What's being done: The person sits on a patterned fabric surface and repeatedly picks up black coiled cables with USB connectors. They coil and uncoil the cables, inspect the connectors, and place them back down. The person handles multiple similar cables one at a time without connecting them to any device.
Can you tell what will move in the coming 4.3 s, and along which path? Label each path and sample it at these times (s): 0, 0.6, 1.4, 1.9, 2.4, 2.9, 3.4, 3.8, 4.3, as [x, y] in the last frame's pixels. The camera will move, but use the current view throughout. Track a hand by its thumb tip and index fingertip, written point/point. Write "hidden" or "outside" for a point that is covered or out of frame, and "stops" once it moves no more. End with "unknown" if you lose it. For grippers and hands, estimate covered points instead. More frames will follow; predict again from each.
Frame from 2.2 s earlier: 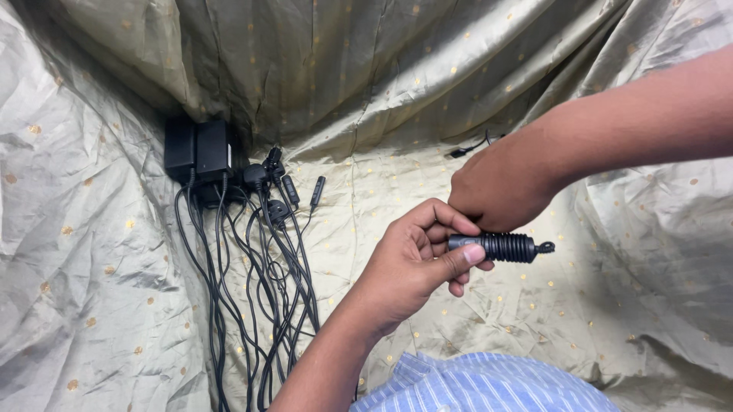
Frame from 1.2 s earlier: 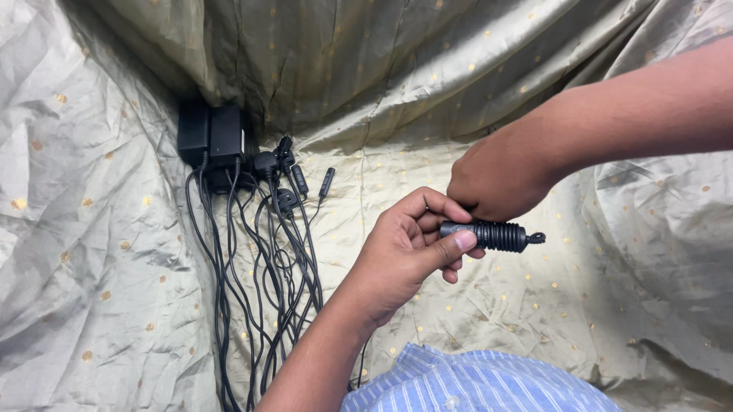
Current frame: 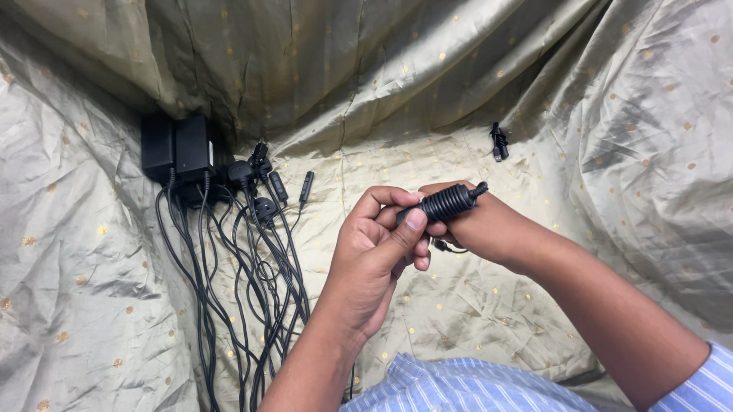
black coiled USB cable: [444, 203] [410, 202] [396, 202] [349, 200] [370, 235] [408, 222] [365, 216] [353, 243] [404, 256]
left hand: [419, 216]/[414, 202] [390, 210]/[380, 202] [374, 203]/[371, 206] [340, 202]/[329, 207] [354, 224]/[347, 238] [369, 216]/[359, 219] [347, 213]/[333, 219] [363, 231]/[350, 233] [391, 242]/[391, 250]
right hand: [425, 224]/[417, 226] [403, 220]/[408, 237] [389, 232]/[388, 237] [357, 244]/[364, 251] [361, 224]/[371, 221] [388, 211]/[388, 229] [361, 254]/[366, 273] [366, 255]/[377, 261] [391, 243]/[402, 249]

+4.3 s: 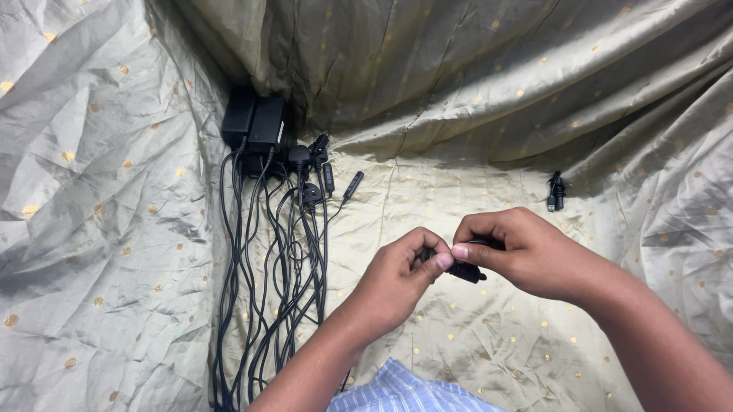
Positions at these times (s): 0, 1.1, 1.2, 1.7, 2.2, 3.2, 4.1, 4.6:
black coiled USB cable: [459, 269] [458, 230] [447, 228] [443, 225] [475, 232] [420, 227] [437, 225] [432, 173]
left hand: [451, 252]/[447, 260] [424, 215]/[424, 219] [418, 214]/[416, 216] [434, 229]/[432, 210] [458, 251]/[449, 233] [421, 247]/[418, 236] [449, 244]/[432, 230] [444, 197]/[427, 152]
right hand: [451, 253]/[457, 262] [443, 230]/[440, 242] [432, 236]/[428, 250] [446, 240]/[437, 258] [454, 233]/[459, 264] [437, 262]/[444, 282] [470, 224]/[455, 225] [492, 170]/[478, 212]

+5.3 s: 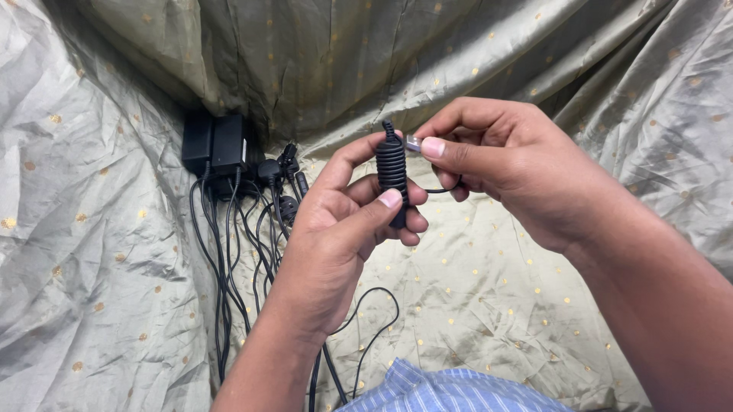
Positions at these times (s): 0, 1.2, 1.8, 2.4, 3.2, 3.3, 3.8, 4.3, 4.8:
black coiled USB cable: [392, 172] [348, 230] [367, 218] [379, 227] [388, 232] [387, 231] [383, 229] [370, 228] [362, 237]
left hand: [394, 195]/[390, 137] [332, 198]/[366, 207] [355, 202]/[376, 201] [374, 218]/[380, 210] [378, 225]/[392, 224] [375, 225]/[390, 220] [373, 225]/[388, 216] [377, 224]/[372, 208] [375, 230]/[372, 220]
right hand: [429, 148]/[419, 146] [365, 222]/[363, 224] [384, 216]/[378, 224] [393, 226]/[392, 234] [400, 229]/[407, 238] [397, 228]/[403, 237] [389, 232]/[397, 232] [398, 223]/[400, 224] [387, 233]/[394, 235]

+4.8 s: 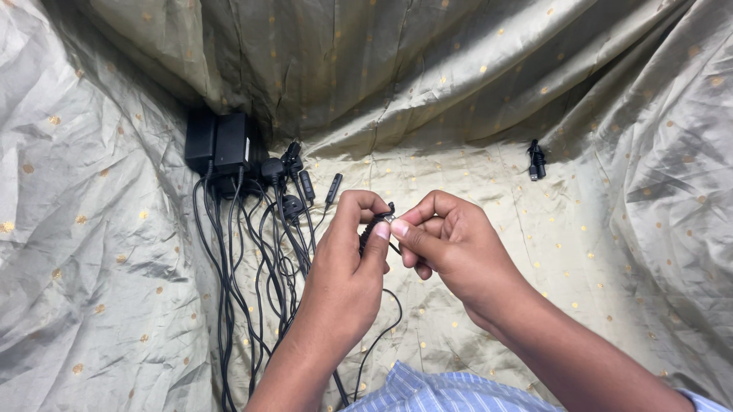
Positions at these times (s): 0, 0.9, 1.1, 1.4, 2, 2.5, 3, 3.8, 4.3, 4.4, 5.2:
black coiled USB cable: [372, 231] [372, 242] [369, 240] [376, 204] [392, 181] [387, 208] [390, 249] [399, 244] [397, 238] stops
left hand: [386, 223]/[382, 214] [393, 221]/[384, 221] [387, 219]/[381, 220] [381, 194]/[376, 167] [404, 169]/[409, 150] [398, 192]/[392, 183] [391, 233]/[385, 226] [403, 217]/[401, 209] [407, 222]/[414, 208] [408, 224]/[416, 209] [407, 221]/[429, 215]
right hand: [396, 226]/[403, 229] [400, 229]/[408, 234] [396, 227]/[402, 229] [406, 191]/[407, 189] [423, 165]/[425, 169] [406, 194]/[409, 197] [406, 239]/[402, 244] [419, 222]/[420, 228] [417, 219]/[420, 222] [417, 217]/[424, 216] [413, 222]/[424, 223]

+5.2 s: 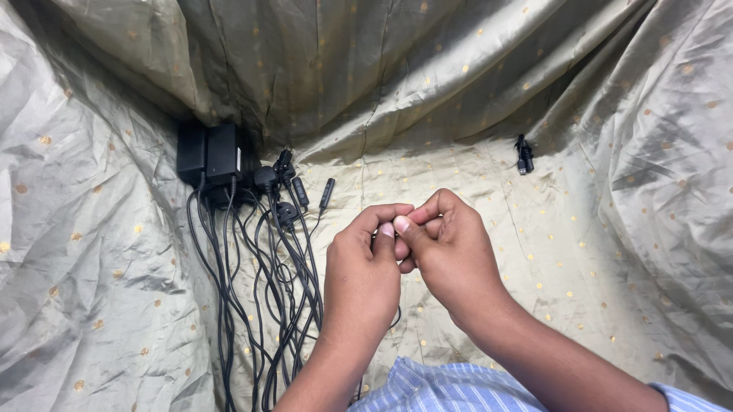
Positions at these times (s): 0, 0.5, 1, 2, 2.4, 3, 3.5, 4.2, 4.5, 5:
black coiled USB cable: [383, 236] [372, 235] [387, 239] [375, 254] [385, 260] [365, 276] [350, 266] [365, 276] [375, 265] [392, 268]
left hand: [391, 223]/[413, 215] [379, 223]/[394, 209] [392, 229]/[407, 212] [377, 214]/[383, 204] [384, 220]/[397, 215] [366, 231]/[374, 235] [342, 224]/[356, 226] [381, 239]/[388, 240] [401, 252]/[404, 258] [415, 265]/[417, 265]
right hand: [398, 223]/[408, 224] [398, 228]/[393, 227] [406, 235]/[408, 236] [394, 229]/[390, 224] [398, 238]/[395, 231] [376, 247]/[379, 228] [364, 246]/[364, 240] [386, 232]/[389, 220] [378, 246]/[387, 238] [385, 225]/[398, 229]

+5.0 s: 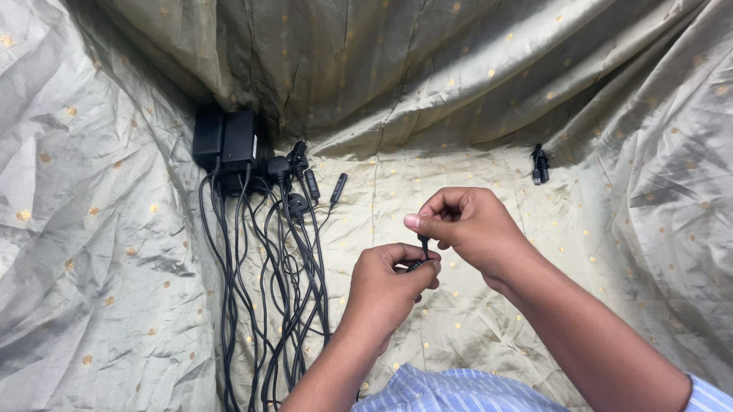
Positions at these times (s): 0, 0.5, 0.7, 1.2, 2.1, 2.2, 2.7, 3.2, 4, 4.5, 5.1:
black coiled USB cable: [412, 265] [434, 288] [420, 266] [431, 260] [410, 234] [400, 232] [400, 223] [409, 226] [418, 226] [421, 235] [418, 244]
left hand: [436, 264]/[438, 265] [455, 293]/[456, 301] [438, 269]/[444, 277] [449, 263]/[454, 273] [421, 216]/[427, 216] [413, 208]/[417, 209] [421, 216]/[422, 210] [423, 223]/[418, 220] [420, 229]/[412, 218] [424, 238]/[419, 231] [423, 231]/[415, 238]
right hand: [409, 223]/[421, 228] [423, 212]/[430, 226] [416, 226]/[414, 240] [415, 225]/[417, 233] [457, 188]/[457, 181] [452, 199]/[452, 194] [438, 218]/[441, 204] [448, 209]/[453, 199] [436, 210]/[445, 213] [433, 216]/[443, 220] [429, 220]/[439, 224]

